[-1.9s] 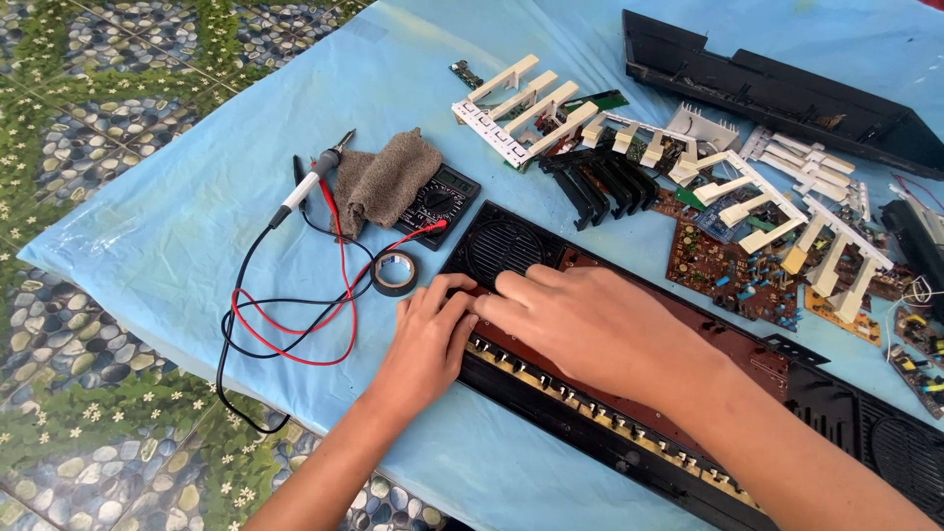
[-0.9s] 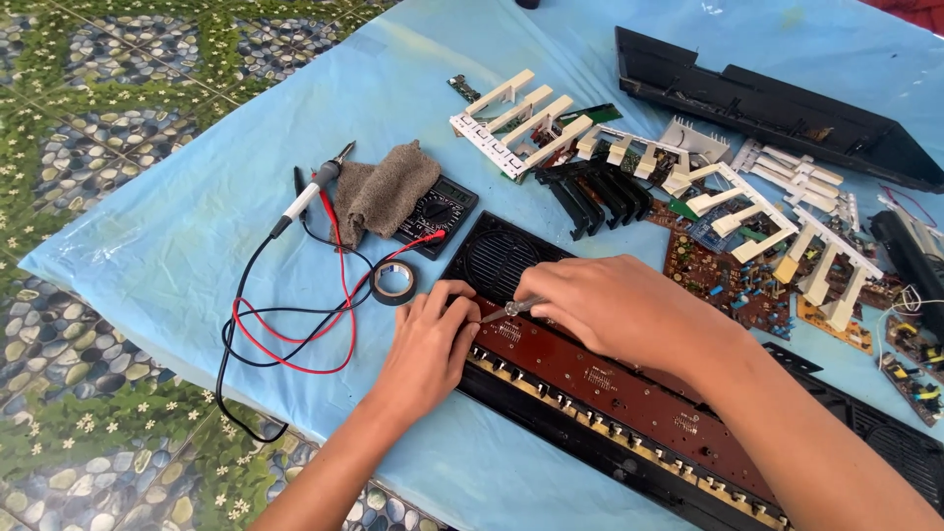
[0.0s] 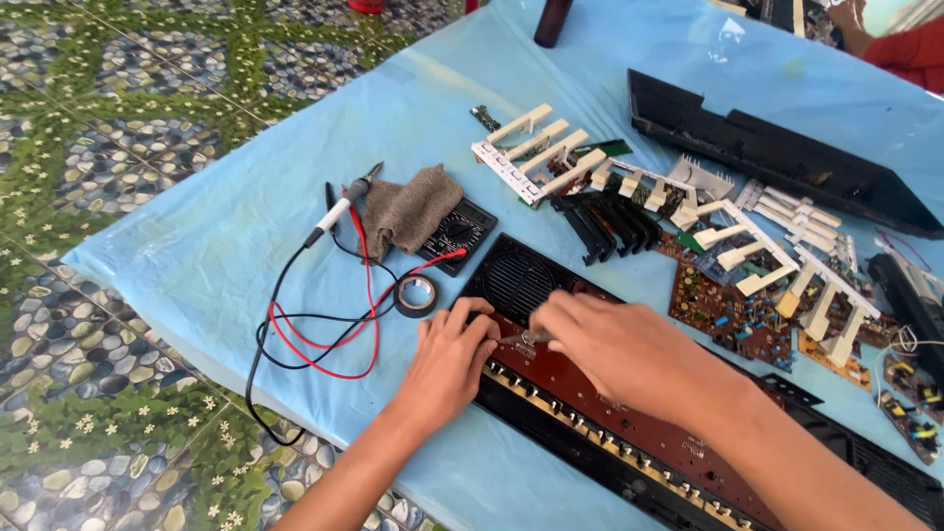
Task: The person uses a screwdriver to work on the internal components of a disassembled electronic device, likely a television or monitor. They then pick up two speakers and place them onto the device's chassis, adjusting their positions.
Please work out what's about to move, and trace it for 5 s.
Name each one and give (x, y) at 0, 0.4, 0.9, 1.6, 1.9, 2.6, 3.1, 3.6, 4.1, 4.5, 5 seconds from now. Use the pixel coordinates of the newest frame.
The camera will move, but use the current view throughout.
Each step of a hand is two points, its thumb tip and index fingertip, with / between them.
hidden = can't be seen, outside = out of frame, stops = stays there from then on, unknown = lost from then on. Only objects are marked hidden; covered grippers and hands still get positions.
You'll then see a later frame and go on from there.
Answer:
clear-handled screwdriver: (531, 336) (529, 332) (504, 338) (526, 333) (526, 331) (559, 326) (593, 333) (574, 329) (572, 336) (553, 337) (562, 341)
right hand: (550, 345)/(546, 338) (542, 339)/(544, 327) (524, 332)/(532, 324) (542, 340)/(543, 333) (545, 339)/(550, 338) (577, 333)/(577, 334) (617, 354)/(610, 333) (594, 343)/(590, 331) (591, 349)/(590, 336) (568, 347)/(573, 344) (573, 356)/(576, 348)

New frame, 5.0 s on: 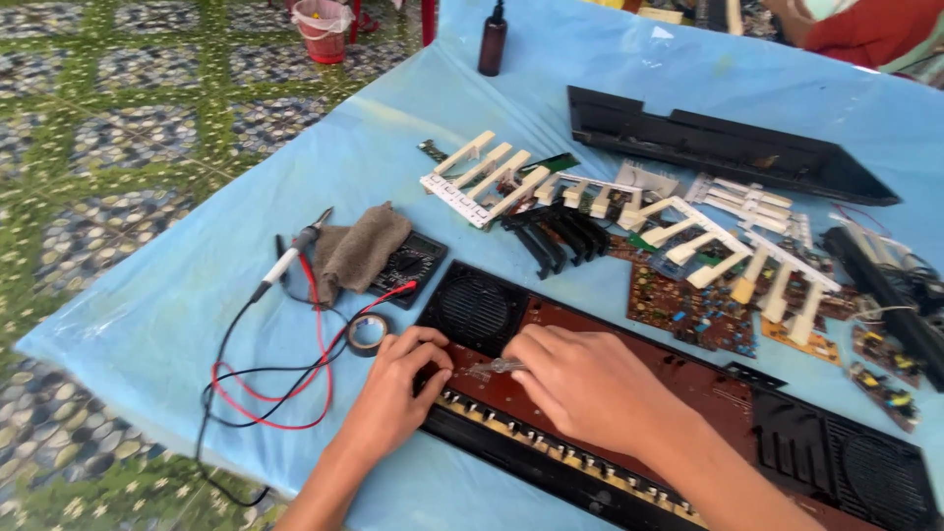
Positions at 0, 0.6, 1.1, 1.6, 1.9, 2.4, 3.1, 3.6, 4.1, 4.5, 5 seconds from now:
clear-handled screwdriver: (503, 364) (501, 357) (502, 338) (482, 347) (470, 349) (475, 342) (481, 332) (469, 347) (457, 362) (459, 348) (468, 337)
right hand: (514, 378)/(518, 369) (516, 366)/(519, 358) (519, 356)/(510, 335) (494, 354)/(492, 341) (485, 346)/(470, 341) (452, 359)/(447, 355) (493, 338)/(487, 333) (458, 341)/(454, 330) (470, 359)/(466, 346) (468, 337)/(465, 330) (490, 336)/(485, 332)

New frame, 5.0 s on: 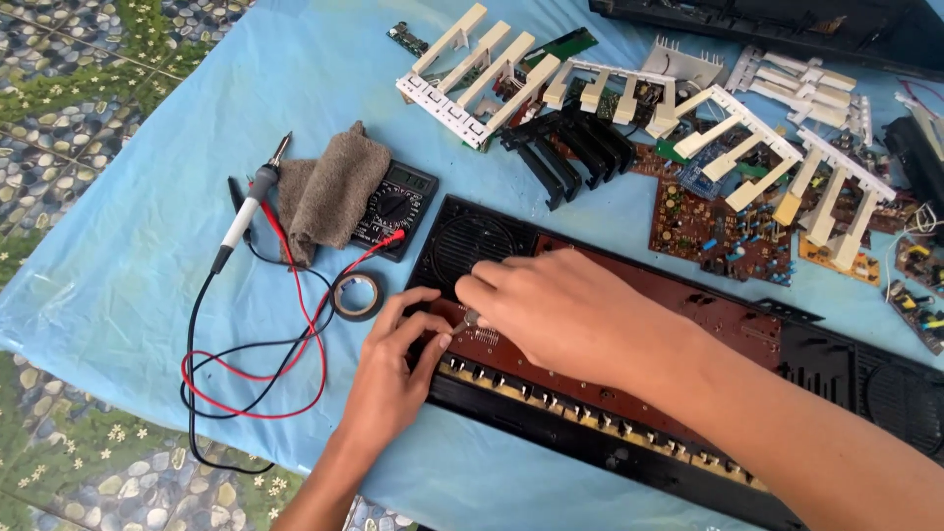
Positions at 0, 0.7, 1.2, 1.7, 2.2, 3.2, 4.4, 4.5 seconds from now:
clear-handled screwdriver: (470, 317) (486, 307) (505, 295) (498, 318) (527, 310) (467, 325) (480, 318) (491, 321)
right hand: (496, 314)/(491, 310) (530, 305)/(521, 311) (550, 305)/(534, 296) (522, 327)/(528, 319) (551, 324)/(550, 310) (526, 321)/(506, 326) (490, 331)/(509, 306) (503, 332)/(502, 300)

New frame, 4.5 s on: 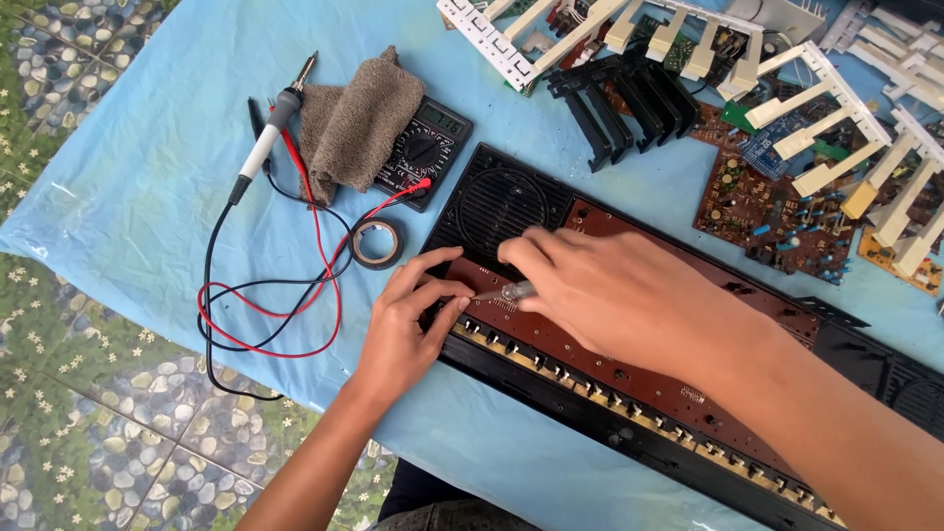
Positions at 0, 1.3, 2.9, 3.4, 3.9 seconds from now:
clear-handled screwdriver: (513, 292) (508, 303) (700, 326) outside outside
left hand: (464, 298)/(471, 295) (465, 296)/(474, 294) (437, 285)/(451, 269) unknown
right hand: (525, 305)/(528, 272) (571, 314)/(542, 314) (640, 325)/(642, 307) outside outside

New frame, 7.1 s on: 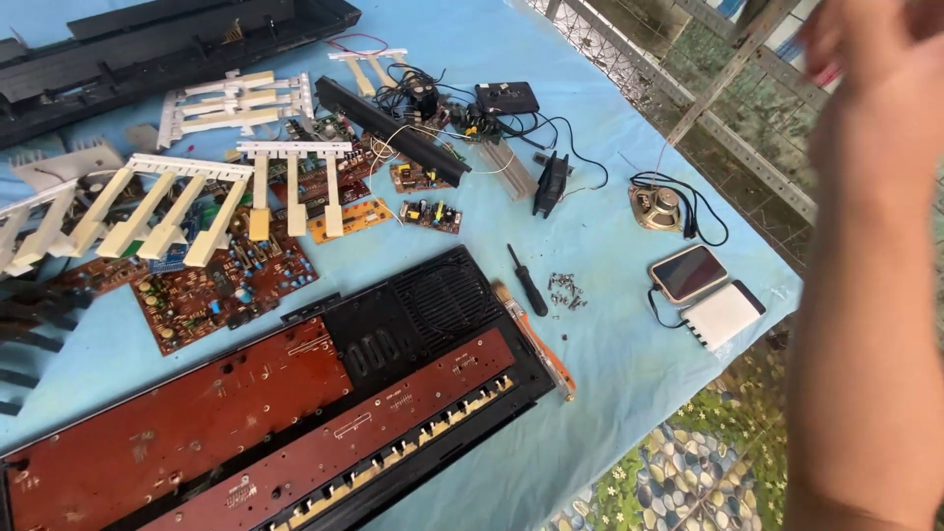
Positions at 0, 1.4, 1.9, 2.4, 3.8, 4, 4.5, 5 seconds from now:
metal-framed speaker: hidden hidden hidden (607, 227) (462, 340) (472, 342) (462, 358) (477, 280)
metal-framed speaker: (656, 207) (621, 281) (618, 236) outside outside outside outside outside

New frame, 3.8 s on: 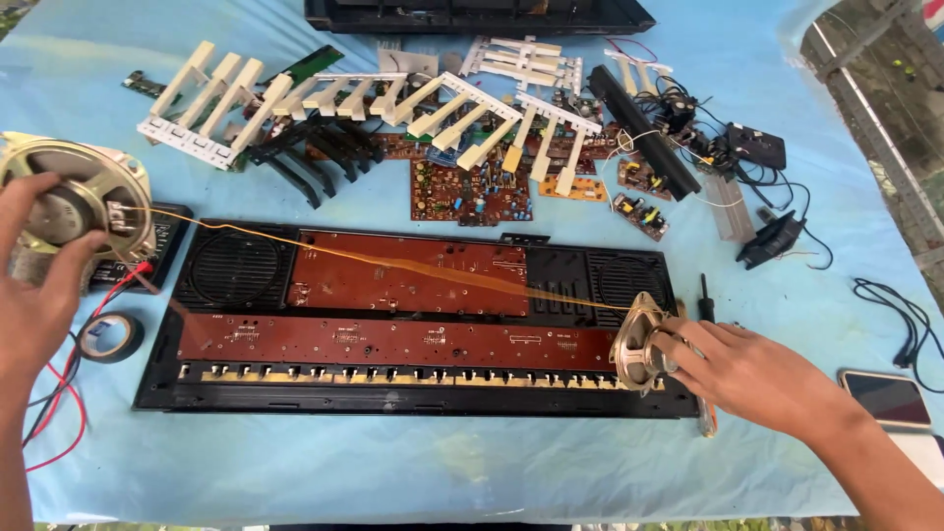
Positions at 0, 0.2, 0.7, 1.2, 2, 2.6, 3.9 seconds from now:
metal-framed speaker: (643, 345) (647, 352) (637, 360) (684, 300) (639, 289) (606, 295) (606, 295)
metal-framed speaker: (74, 207) (116, 238) (141, 263) (123, 259) (78, 250) (23, 281) outside
left hand: (94, 226)/(60, 184) (127, 264)/(105, 213) (142, 301)/(117, 244) unknown
right hand: (680, 380)/(655, 337) (691, 375)/(641, 350) (629, 366)/(670, 340) (687, 335)/(687, 280) (651, 317)/(649, 267) (508, 302)/(538, 208) (565, 401)/(574, 326)

